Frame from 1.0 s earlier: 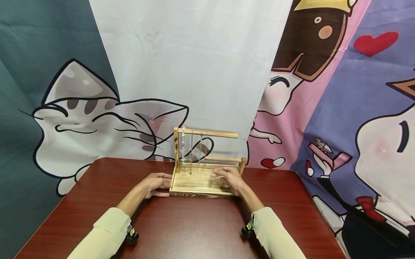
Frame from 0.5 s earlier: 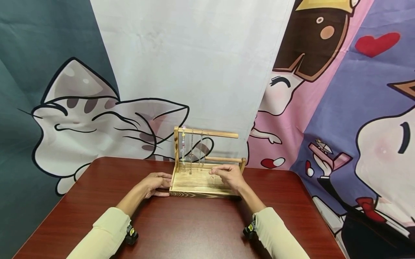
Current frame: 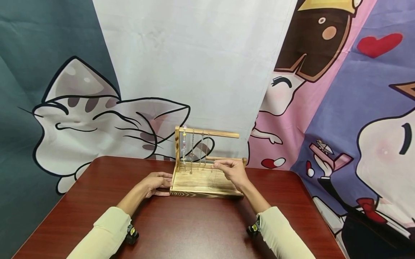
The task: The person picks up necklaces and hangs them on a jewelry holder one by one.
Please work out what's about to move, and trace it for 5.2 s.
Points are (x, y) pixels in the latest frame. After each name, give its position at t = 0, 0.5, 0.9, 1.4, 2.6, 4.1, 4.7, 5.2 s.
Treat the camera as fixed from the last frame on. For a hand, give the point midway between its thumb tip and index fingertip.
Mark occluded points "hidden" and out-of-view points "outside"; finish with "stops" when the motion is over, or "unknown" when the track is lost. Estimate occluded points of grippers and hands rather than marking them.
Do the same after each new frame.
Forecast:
thin silver chain necklace: (213, 176) (216, 170) (218, 163) (220, 159) (237, 139) (241, 134) (233, 138) (226, 141)
right hand: (213, 164) (218, 156) (220, 150) (224, 144) (241, 119) (245, 114) (236, 119) (229, 122)

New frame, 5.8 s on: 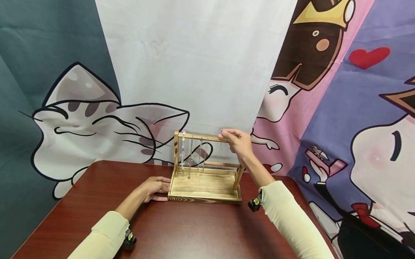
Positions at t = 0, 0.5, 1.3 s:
right hand: (222, 131) (219, 135) (215, 145)

